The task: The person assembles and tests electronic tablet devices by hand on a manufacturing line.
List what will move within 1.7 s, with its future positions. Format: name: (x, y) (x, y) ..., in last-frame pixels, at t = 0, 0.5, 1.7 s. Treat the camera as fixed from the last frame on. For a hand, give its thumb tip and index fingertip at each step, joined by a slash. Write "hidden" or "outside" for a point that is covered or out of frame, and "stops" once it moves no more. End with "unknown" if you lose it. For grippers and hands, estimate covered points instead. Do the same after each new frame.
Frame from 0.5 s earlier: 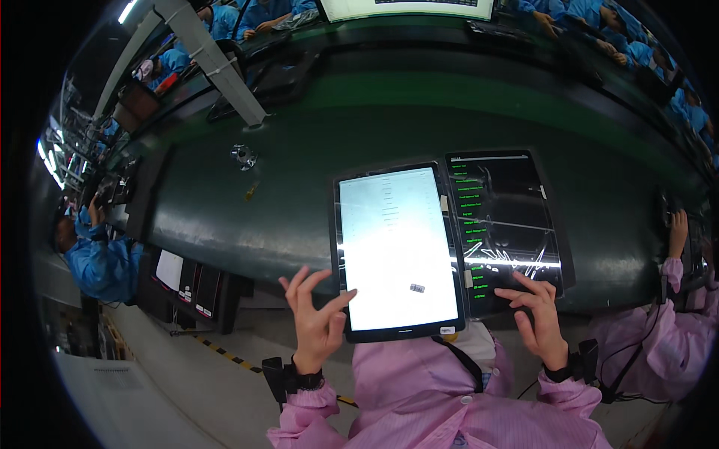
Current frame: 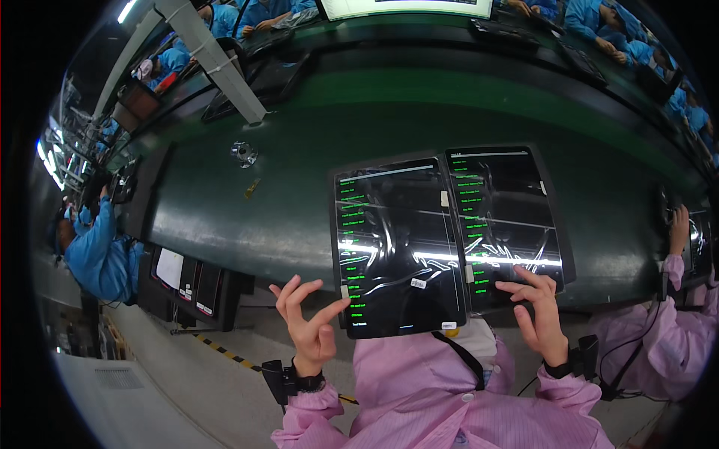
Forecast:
left hand: (330, 323)/(345, 302) (333, 337)/(347, 314) (327, 222)/(347, 217)
right hand: (515, 310)/(516, 300) (513, 309)/(513, 302) (505, 190)/(497, 181)

